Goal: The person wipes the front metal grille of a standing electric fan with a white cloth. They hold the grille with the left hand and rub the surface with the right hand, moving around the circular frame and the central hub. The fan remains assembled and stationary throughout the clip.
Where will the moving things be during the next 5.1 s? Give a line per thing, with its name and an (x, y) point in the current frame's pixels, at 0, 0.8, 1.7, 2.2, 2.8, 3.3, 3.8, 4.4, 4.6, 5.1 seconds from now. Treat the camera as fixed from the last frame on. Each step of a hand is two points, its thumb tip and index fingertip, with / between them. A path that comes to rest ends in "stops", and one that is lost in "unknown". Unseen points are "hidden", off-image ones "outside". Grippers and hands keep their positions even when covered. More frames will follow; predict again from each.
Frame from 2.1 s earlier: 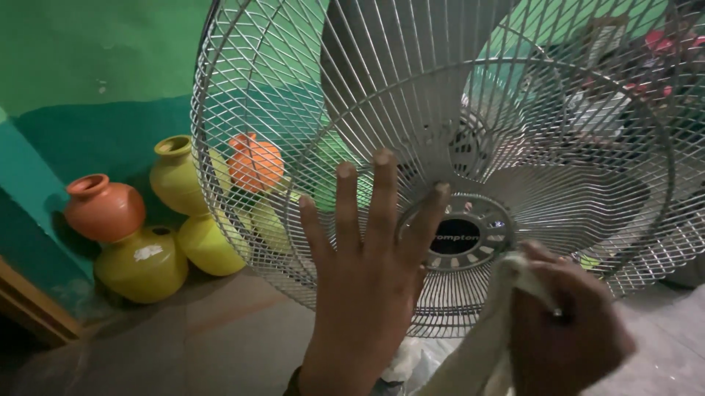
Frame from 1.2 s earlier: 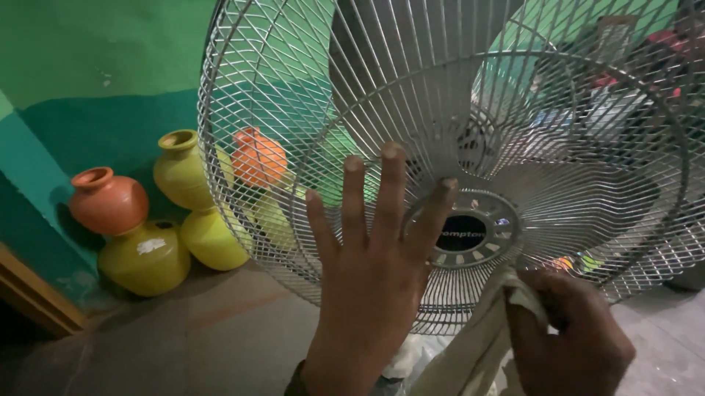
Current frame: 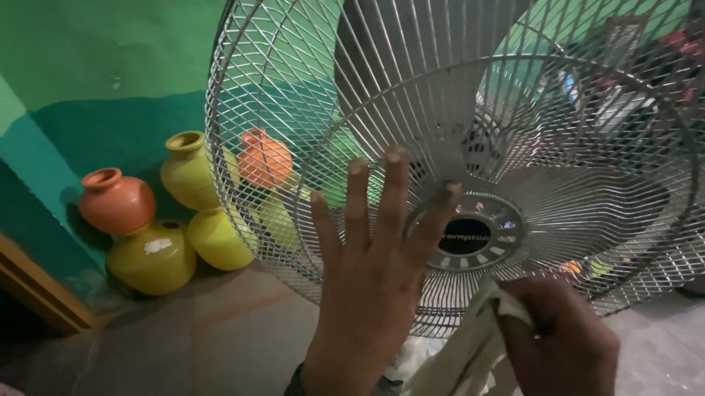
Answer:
white cloth: (471, 335) (461, 334) (459, 328) (439, 333) (437, 333) (439, 330) (442, 329) (498, 310) (530, 295) (534, 284)
right hand: (500, 302)/(506, 285) (484, 306)/(491, 291) (487, 298)/(497, 283) (460, 312)/(466, 295) (458, 311)/(466, 294) (462, 311)/(467, 292) (466, 305)/(470, 292) (533, 256)/(551, 257) (583, 256)/(609, 253) (575, 249)/(592, 251)

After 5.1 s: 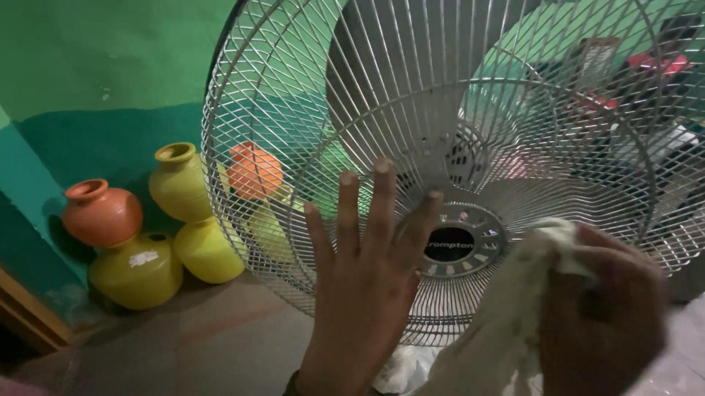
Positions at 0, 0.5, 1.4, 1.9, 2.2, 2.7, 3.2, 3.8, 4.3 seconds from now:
white cloth: (520, 291) (497, 282) (513, 289) (537, 286) (513, 281) (527, 264) (569, 211) (615, 184) (641, 171)
right hand: (557, 257)/(573, 259) (531, 264)/(536, 245) (559, 273)/(568, 251) (564, 274)/(600, 241) (545, 268)/(558, 235) (553, 253)/(564, 219) (563, 227)/(587, 165) (541, 216)/(573, 150) (576, 205)/(609, 146)

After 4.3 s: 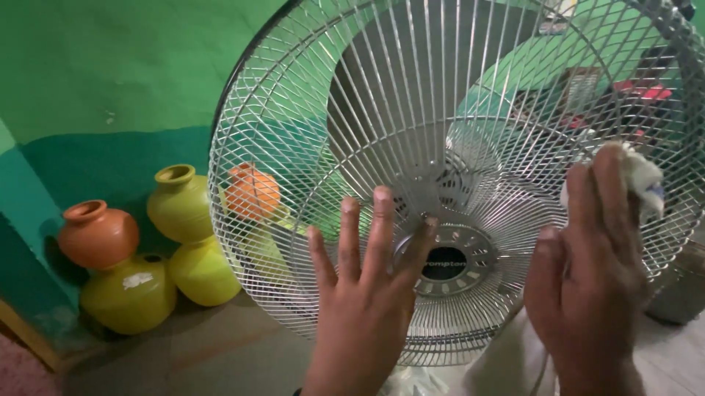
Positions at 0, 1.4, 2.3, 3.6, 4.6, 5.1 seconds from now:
white cloth: (611, 198) (584, 179) (554, 166) (516, 183) (506, 209) (499, 285)
left hand: (413, 275)/(430, 222) (407, 275)/(426, 225) (402, 271)/(422, 224) (399, 278)/(426, 223) (404, 276)/(425, 227) (487, 338)/(465, 288)
right hand: (557, 228)/(582, 175) (531, 210)/(544, 157) (513, 194)/(520, 133) (480, 213)/(450, 183) (466, 233)/(444, 207) (529, 267)/(526, 253)

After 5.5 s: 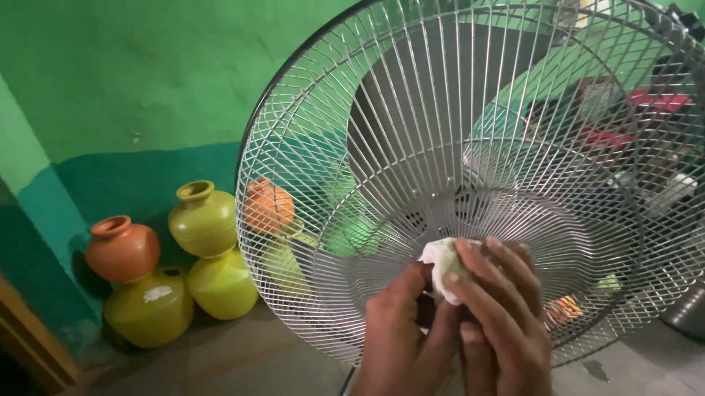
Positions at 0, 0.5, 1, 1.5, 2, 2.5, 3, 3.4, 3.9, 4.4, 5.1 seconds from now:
white cloth: (446, 270) (576, 184) (515, 239) (586, 250) (529, 295) (521, 289) (526, 295) (568, 303) (507, 297) (510, 306) (521, 320)
left hand: (457, 297)/(451, 271) (436, 287)/(425, 231) (445, 304)/(438, 236) (445, 312)/(441, 234) (451, 310)/(442, 235) (447, 306)/(440, 233) (446, 306)/(438, 234) (447, 304)/(440, 233) (447, 302)/(439, 233) (427, 290)/(442, 237) (426, 281)/(440, 231)
right hand: (471, 311)/(456, 274) (573, 224)/(568, 201) (505, 270)/(494, 254) (597, 279)/(586, 255) (531, 326)/(527, 297) (523, 327)/(525, 295) (526, 325)/(528, 299) (576, 326)/(582, 289) (521, 316)/(526, 280) (530, 329)/(528, 298) (549, 329)/(542, 299)

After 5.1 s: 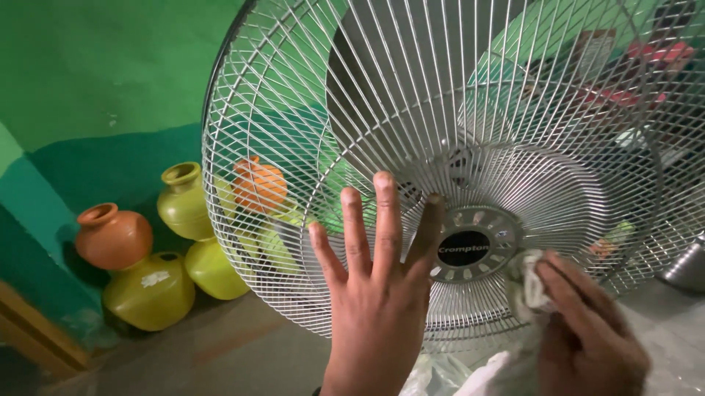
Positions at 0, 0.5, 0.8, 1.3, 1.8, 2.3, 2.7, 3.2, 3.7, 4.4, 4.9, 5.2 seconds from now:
white cloth: (527, 288) (506, 288) (558, 278) (553, 256) (547, 253) (560, 220) (515, 247) (492, 227) (483, 172) (448, 167) (469, 198) (475, 201)
left hand: (421, 256)/(435, 200) (422, 255)/(435, 199) (420, 252)/(438, 199) (432, 267)/(443, 204) (428, 264)/(443, 204) (434, 272)/(444, 205) (435, 273)/(440, 205) (442, 269)/(434, 200) (442, 275)/(431, 205) (438, 272)/(405, 197) (436, 262)/(407, 190) (437, 265)/(411, 194)
right hand: (558, 296)/(550, 264) (537, 310)/(523, 271) (584, 298)/(579, 253) (581, 283)/(581, 232) (573, 287)/(565, 231) (584, 249)/(591, 191) (546, 270)/(532, 208) (518, 247)/(501, 195) (513, 184)/(504, 142) (470, 178)/(459, 151) (491, 193)/(472, 181) (501, 202)/(482, 184)

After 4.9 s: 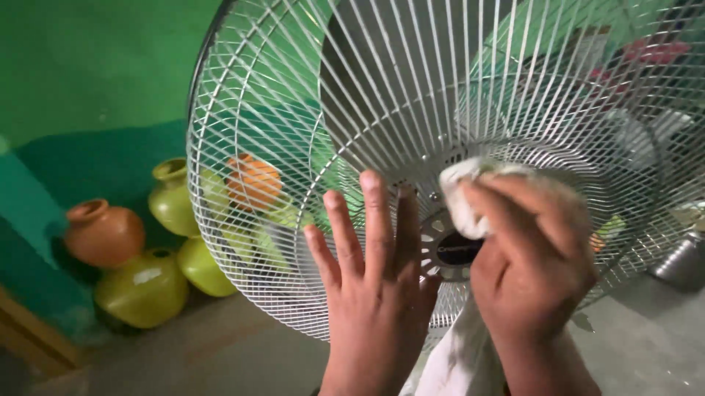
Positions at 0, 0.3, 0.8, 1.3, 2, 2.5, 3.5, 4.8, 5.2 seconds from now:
white cloth: (468, 200) (474, 203) (491, 204) (491, 194) (450, 245) (490, 217) (527, 228) (537, 242) (598, 121)
left hand: (432, 265)/(405, 192) (434, 267)/(409, 195) (439, 269)/(405, 193) (437, 272)/(405, 191) (438, 272)/(405, 192) (439, 267)/(411, 191) (441, 270)/(414, 197) (438, 259)/(430, 198) (430, 258)/(428, 207)
right hand: (491, 195)/(472, 183) (500, 204)/(481, 186) (525, 199)/(501, 181) (534, 192)/(507, 164) (480, 247)/(456, 225) (528, 221)/(502, 196) (562, 237)/(540, 211) (576, 268)/(560, 228) (634, 165)/(616, 98)

